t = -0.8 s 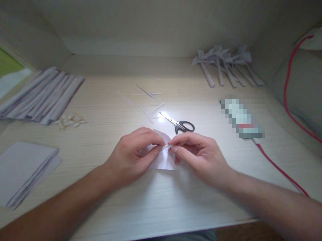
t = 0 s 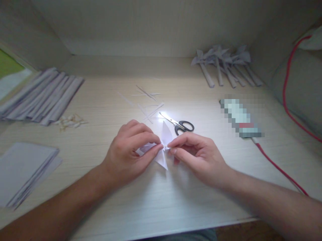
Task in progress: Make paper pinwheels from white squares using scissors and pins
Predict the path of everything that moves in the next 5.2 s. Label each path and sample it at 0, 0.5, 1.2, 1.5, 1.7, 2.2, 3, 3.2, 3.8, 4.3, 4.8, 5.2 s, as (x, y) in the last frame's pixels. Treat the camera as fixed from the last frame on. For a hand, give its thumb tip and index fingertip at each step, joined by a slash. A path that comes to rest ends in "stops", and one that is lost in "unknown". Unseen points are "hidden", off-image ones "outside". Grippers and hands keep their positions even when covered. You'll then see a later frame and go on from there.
left hand: (160, 144)/(161, 145) (159, 146)/(164, 147) (158, 143)/(164, 145) (158, 143)/(164, 144) (158, 145)/(164, 144) (155, 132)/(160, 130) (158, 146)/(164, 146) (158, 147)/(164, 148) (158, 149)/(166, 147) (161, 146)/(163, 150) (159, 148)/(165, 150) (160, 149)/(166, 149)

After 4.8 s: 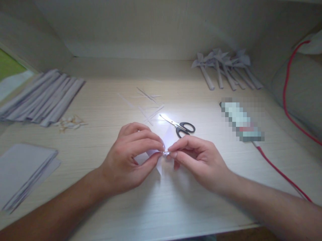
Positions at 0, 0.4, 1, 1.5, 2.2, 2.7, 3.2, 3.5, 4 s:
white paper pinwheel head: (164, 151) (163, 152) (164, 153) (164, 153) (163, 153) (164, 155) (163, 145) (163, 142) (165, 142)
left hand: (159, 150)/(166, 153) (160, 152)/(166, 152) (160, 152)/(165, 153) (160, 152)/(166, 153) (158, 154)/(164, 154) (161, 154)/(166, 155) (152, 145)/(150, 141) (151, 142)/(149, 144) (150, 143)/(158, 141)
right hand: (170, 155)/(169, 154) (170, 154)/(170, 153) (172, 155)/(170, 153) (171, 156)/(169, 155) (169, 157)/(170, 156) (167, 161)/(168, 152) (175, 147)/(175, 138) (176, 144)/(179, 139) (171, 153)/(170, 149)

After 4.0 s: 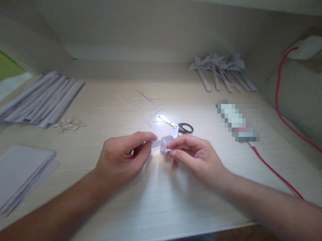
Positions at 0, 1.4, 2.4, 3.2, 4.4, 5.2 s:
white paper pinwheel head: (163, 143) (163, 150) (165, 146) (163, 152) (163, 150) (161, 149)
left hand: (148, 144)/(156, 142) (154, 151)/(166, 149) (154, 152)/(161, 156) (153, 157)/(162, 154) (158, 156)/(156, 153) (152, 148)/(156, 142)
right hand: (169, 153)/(167, 149) (169, 156)/(168, 153) (172, 147)/(173, 146) (168, 155)/(168, 152) (168, 159)/(162, 159) (171, 154)/(168, 153)

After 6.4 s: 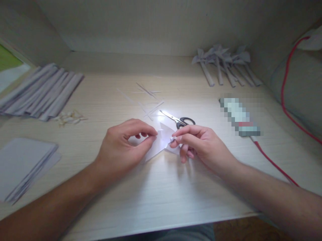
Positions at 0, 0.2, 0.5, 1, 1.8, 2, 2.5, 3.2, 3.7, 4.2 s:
left hand: (153, 137)/(158, 138) (154, 136)/(153, 128) (151, 135)/(153, 134) (154, 141)/(161, 142) (156, 143)/(166, 145) (156, 144)/(165, 145) (157, 144)/(165, 144) (159, 146)/(167, 145) stops
right hand: (175, 140)/(173, 138) (176, 140)/(173, 138) (176, 139)/(173, 138) (172, 145)/(170, 145) (171, 145)/(168, 144) (170, 145)/(169, 145) (170, 145)/(168, 144) (171, 146)/(168, 146) stops

